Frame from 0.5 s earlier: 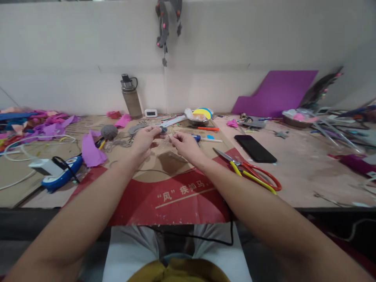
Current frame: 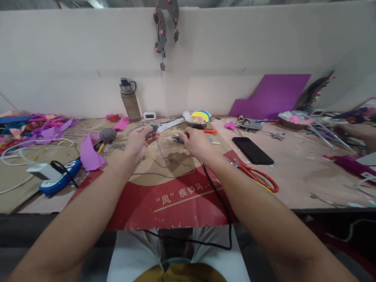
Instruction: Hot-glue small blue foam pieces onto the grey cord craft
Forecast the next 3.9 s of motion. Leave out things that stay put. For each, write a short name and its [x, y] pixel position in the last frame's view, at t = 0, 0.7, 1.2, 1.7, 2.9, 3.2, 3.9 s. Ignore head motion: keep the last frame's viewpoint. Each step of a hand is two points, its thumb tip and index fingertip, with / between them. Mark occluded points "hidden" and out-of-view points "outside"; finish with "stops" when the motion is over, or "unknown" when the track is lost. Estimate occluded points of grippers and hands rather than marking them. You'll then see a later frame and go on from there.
small grey cord craft with trailing string: [154, 128] [152, 128] [151, 129] [152, 129] [150, 128] [152, 128] [163, 130]
blue hot glue gun: [183, 139] [187, 131] [177, 125] [174, 126] [175, 126] [187, 131] [195, 142]
left hand: [152, 128]/[154, 129] [149, 127]/[150, 128] [148, 129]/[148, 129] [150, 129]/[150, 128] [147, 128]/[146, 128] [150, 127]/[150, 128] [161, 131]/[160, 131]
right hand: [181, 134]/[183, 138] [186, 139]/[188, 139] [177, 136]/[175, 124] [176, 138]/[172, 125] [177, 137]/[173, 124] [187, 139]/[185, 138] [162, 135]/[169, 130]

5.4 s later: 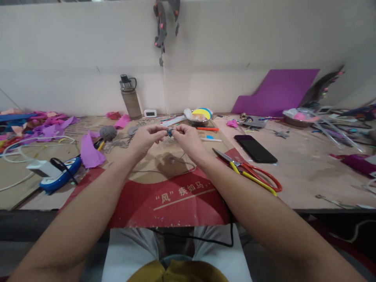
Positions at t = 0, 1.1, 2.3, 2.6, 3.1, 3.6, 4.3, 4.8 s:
small grey cord craft with trailing string: [170, 132] [166, 137] [165, 134] [165, 133] [168, 134] [169, 134] [159, 125] [153, 121]
blue hot glue gun: [197, 139] [197, 139] [197, 139] [197, 139] [197, 139] [197, 139] [197, 139] [191, 130]
left hand: [167, 133]/[168, 130] [165, 135]/[165, 138] [165, 133]/[163, 137] [166, 133]/[165, 134] [169, 135]/[166, 136] [169, 136]/[167, 136] [161, 125]/[160, 127] [153, 121]/[153, 123]
right hand: [172, 131]/[173, 135] [170, 136]/[169, 137] [168, 138]/[170, 140] [168, 134]/[172, 139] [171, 134]/[172, 137] [171, 134]/[173, 137] [164, 146]/[160, 149] unknown

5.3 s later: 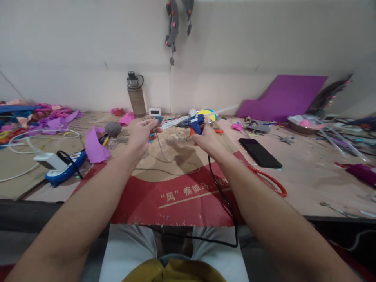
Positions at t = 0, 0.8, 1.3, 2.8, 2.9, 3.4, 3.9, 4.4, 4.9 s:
small grey cord craft with trailing string: [159, 119] [158, 120] [158, 121] [164, 122] [166, 122] [170, 124] [172, 126] stops
blue hot glue gun: [194, 124] [185, 120] [185, 121] [196, 139] [211, 138] stops
left hand: [158, 120]/[159, 122] [157, 121]/[158, 122] [159, 120]/[158, 122] [163, 124]/[163, 124] [163, 124]/[164, 125] [169, 127]/[169, 128] [171, 128]/[171, 129] [174, 131]/[172, 133] [170, 128]/[168, 131]
right hand: [193, 136]/[193, 129] [188, 136]/[182, 126] [186, 136]/[182, 128] [194, 138]/[202, 139] [191, 130]/[198, 132] [175, 130]/[176, 127] [176, 125]/[178, 130] [176, 125]/[177, 130] [175, 126]/[176, 133]

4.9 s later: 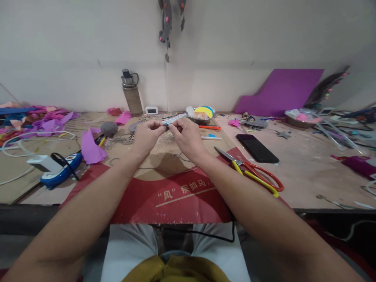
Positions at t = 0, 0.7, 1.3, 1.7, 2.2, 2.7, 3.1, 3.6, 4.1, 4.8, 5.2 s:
small grey cord craft with trailing string: [166, 127] [166, 127] [171, 129] [170, 135] [168, 131] [172, 133] [171, 136] [166, 130] [153, 121] [76, 91] [93, 90]
blue hot glue gun: [205, 135] [205, 135] [205, 135] [205, 135] [205, 135] [205, 135] [205, 135] [205, 135] [205, 135] [192, 140] [188, 139]
left hand: [166, 127]/[164, 129] [166, 128]/[164, 130] [171, 129]/[170, 129] [169, 135]/[169, 136] [167, 132]/[166, 134] [171, 132]/[168, 137] [171, 138]/[170, 140] [165, 130]/[164, 132] [152, 120]/[153, 121] [73, 94]/[75, 91] [94, 90]/[92, 89]
right hand: [171, 124]/[172, 131] [170, 125]/[172, 133] [173, 127]/[176, 132] [173, 134]/[172, 135] [172, 130]/[172, 128] [174, 132]/[175, 135] [173, 135]/[173, 138] [169, 131]/[172, 136] [160, 149]/[158, 152] [189, 139]/[198, 141] [165, 138]/[167, 131]

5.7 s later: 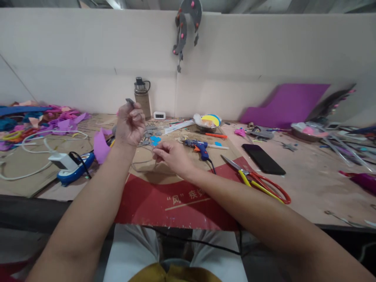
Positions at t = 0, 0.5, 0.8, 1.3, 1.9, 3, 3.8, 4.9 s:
small grey cord craft with trailing string: [130, 103] [120, 113] [126, 119] [155, 113] [162, 120] [165, 120] [165, 120] [171, 126]
blue hot glue gun: [199, 147] [199, 147] [199, 147] [198, 141] [196, 120] [192, 125] [192, 126] [209, 144]
left hand: [128, 102]/[128, 102] [121, 112]/[120, 113] [125, 115]/[123, 115] [155, 114]/[155, 115] [161, 121]/[161, 121] [167, 121]/[167, 122] [167, 121]/[166, 123] [168, 126]/[169, 125]
right hand: [153, 149]/[154, 156] [165, 178]/[169, 178] [161, 217]/[168, 203] [199, 148]/[200, 150] [190, 134]/[189, 124] [190, 139]/[187, 128] [191, 139]/[187, 131] [167, 130]/[177, 123]

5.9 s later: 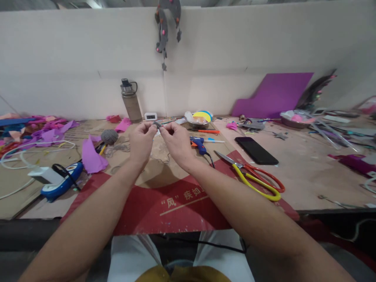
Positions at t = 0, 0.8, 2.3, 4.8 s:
small grey cord craft with trailing string: [157, 125] [163, 126] [168, 144] [144, 120]
left hand: [156, 126]/[158, 127] [162, 126]/[161, 128] [168, 145]/[169, 147] [145, 122]/[145, 122]
right hand: [160, 127]/[161, 133] [165, 126]/[164, 128] [172, 144]/[171, 147] [171, 124]/[172, 128]

